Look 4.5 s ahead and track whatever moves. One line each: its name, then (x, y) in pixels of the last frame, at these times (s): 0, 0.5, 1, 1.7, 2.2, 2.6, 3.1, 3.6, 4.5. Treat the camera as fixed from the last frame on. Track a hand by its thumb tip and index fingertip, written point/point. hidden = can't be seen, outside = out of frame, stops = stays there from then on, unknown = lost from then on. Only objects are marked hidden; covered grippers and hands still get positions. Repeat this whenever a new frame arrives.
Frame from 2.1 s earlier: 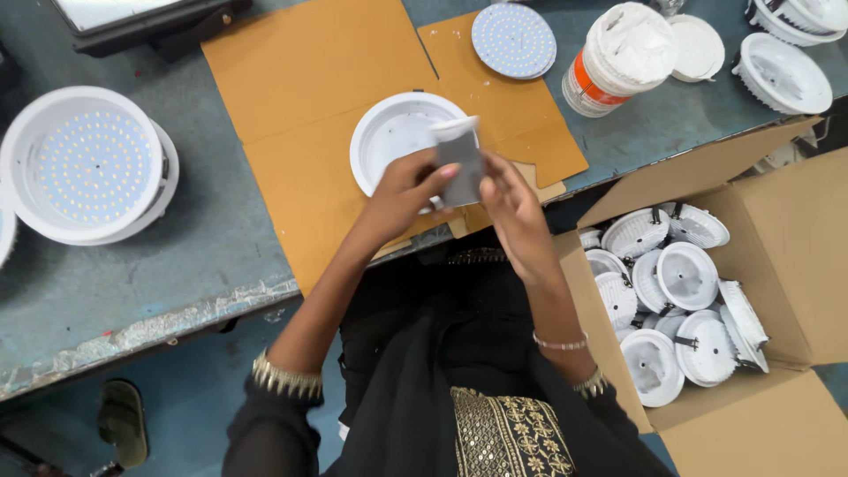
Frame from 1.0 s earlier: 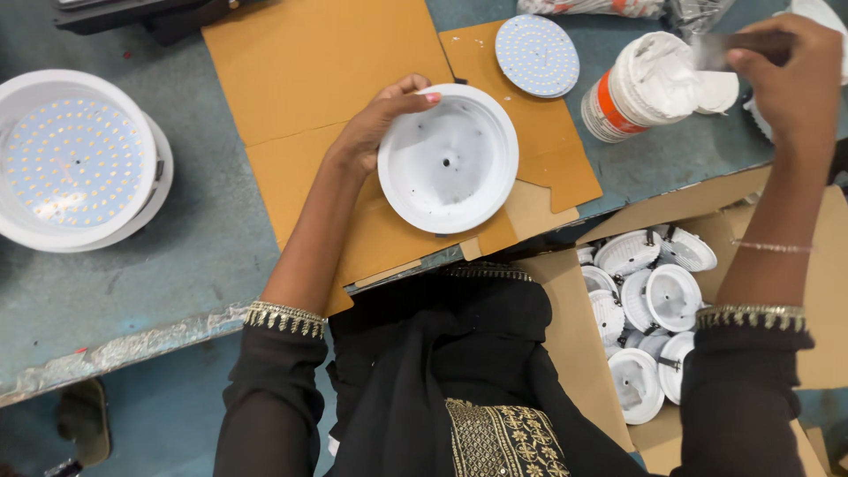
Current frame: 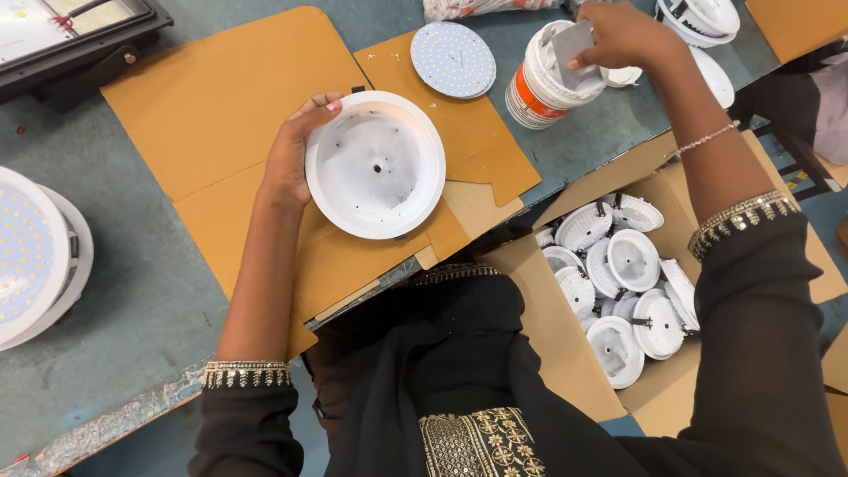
grey metal scraper: (575, 53) (576, 48) (576, 39) (580, 38) (583, 41) (576, 54) (625, 36) (601, 18) (409, 177)
round white lamp housing: (376, 166) (376, 160) (376, 160) (374, 160) (376, 160) (375, 161) (377, 160) (379, 158) (398, 156)
left hand: (333, 106)/(339, 100) (334, 108)/(342, 104) (333, 108)/(340, 105) (330, 109)/(336, 107) (330, 109)/(336, 107) (330, 109)/(335, 108) (329, 108)/(329, 93) (333, 101)/(347, 99) (381, 119)/(367, 90)
right hand: (573, 69)/(581, 22) (566, 55)/(590, 23) (571, 36)/(600, 7) (575, 39)/(599, 7) (575, 47)/(598, 16) (574, 50)/(586, 25) (631, 39)/(640, 21) (609, 26)/(624, 3) (420, 196)/(412, 171)

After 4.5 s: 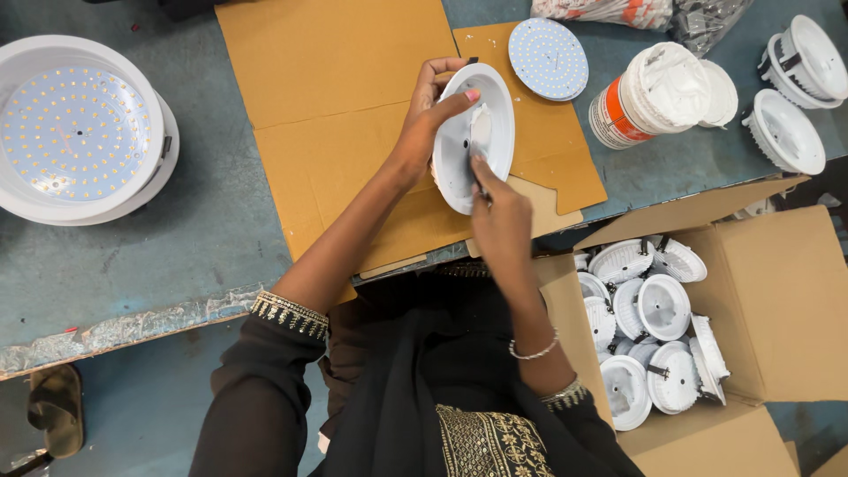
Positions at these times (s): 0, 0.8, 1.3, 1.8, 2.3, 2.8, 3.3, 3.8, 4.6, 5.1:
grey metal scraper: (478, 162) (513, 112) (468, 173) (510, 168) (488, 198) (511, 143) (506, 145) (503, 187) (524, 146) (514, 128)
round white lamp housing: (473, 138) (480, 150) (479, 141) (479, 149) (483, 152) (481, 151) (477, 150) (478, 149) (481, 157) (479, 158)
left hand: (471, 96)/(461, 65) (486, 107)/(487, 70) (471, 97)/(474, 64) (470, 109)/(468, 64) (472, 132)/(478, 81) (469, 123)/(475, 71) (463, 121)/(458, 64) (462, 121)/(456, 66) (479, 112)/(478, 85) (468, 105)/(476, 84)
right hand: (484, 183)/(482, 156) (500, 112)/(503, 119) (478, 186)/(458, 163) (516, 179)/(505, 160) (485, 206)/(485, 182) (508, 151)/(507, 128) (501, 159)/(494, 138) (496, 185)/(490, 167) (510, 145)/(515, 160) (500, 130)/(506, 137)

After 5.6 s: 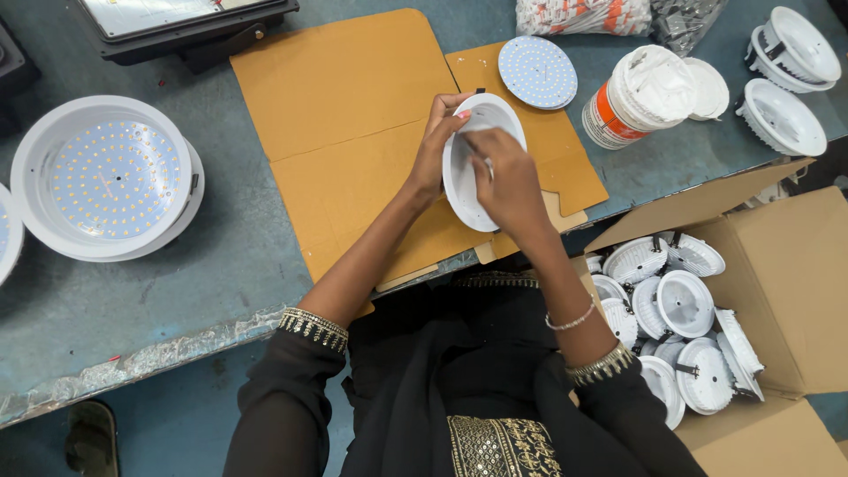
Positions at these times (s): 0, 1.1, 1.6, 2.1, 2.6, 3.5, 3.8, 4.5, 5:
grey metal scraper: (474, 146) (524, 208) (475, 199) (495, 183) (565, 147) (693, 80) (677, 81) (665, 72) (680, 72)
left hand: (462, 113)/(471, 99) (450, 116)/(463, 99) (460, 121)/(470, 102) (460, 124)/(467, 101) (443, 118)/(454, 101) (520, 107)/(521, 65) (478, 174)/(461, 122) (582, 113)/(571, 27) (574, 108)/(564, 11)
right hand: (477, 161)/(469, 138) (525, 205)/(506, 185) (476, 212)/(480, 169) (491, 197)/(494, 178) (491, 171)/(492, 160) (698, 90)/(707, 62) (678, 89)/(696, 55) (662, 75)/(695, 50) (682, 76)/(707, 55)

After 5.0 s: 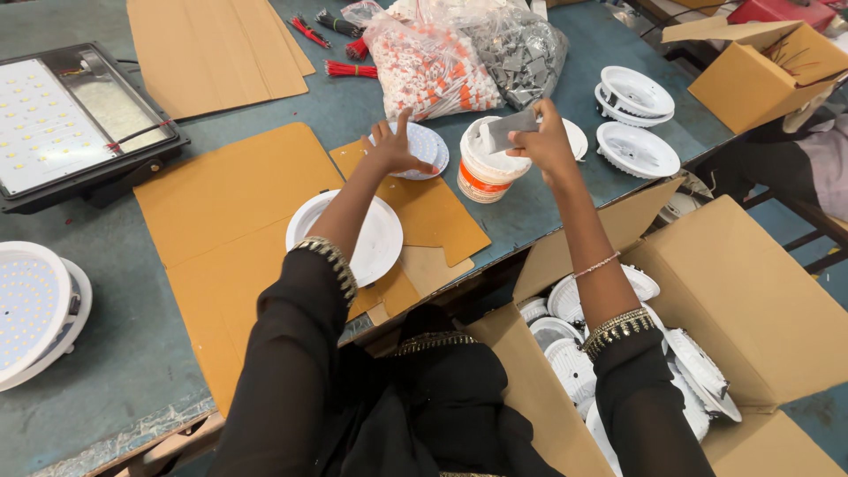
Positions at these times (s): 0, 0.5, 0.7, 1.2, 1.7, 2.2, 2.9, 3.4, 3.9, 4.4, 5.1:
grey metal scraper: (510, 131) (407, 201) (357, 251) (311, 272) (254, 317) (283, 274) (308, 276) (313, 304) (285, 326) (309, 357) (323, 315)
round LED circuit board: (407, 148) (329, 216) (305, 261) (293, 285) (295, 287) (299, 294) (303, 304) (314, 299) (312, 299) (303, 306) (304, 314)
left hand: (439, 174)/(411, 102) (254, 214)/(325, 182) (202, 280)/(284, 230) (208, 302)/(268, 255) (217, 315)/(251, 245) (237, 311)/(291, 271) (248, 323)/(271, 257) (276, 315)/(278, 255) (232, 295)/(302, 268) (208, 303)/(283, 267) (206, 310)/(276, 277)
right hand: (512, 134)/(526, 115) (425, 192)/(415, 172) (374, 242)/(364, 221) (324, 275)/(316, 246) (286, 345)/(253, 320) (289, 282)/(276, 263) (306, 280)/(299, 262) (309, 314)/(303, 292) (306, 325)/(272, 317) (341, 346)/(306, 346) (354, 314)/(320, 304)

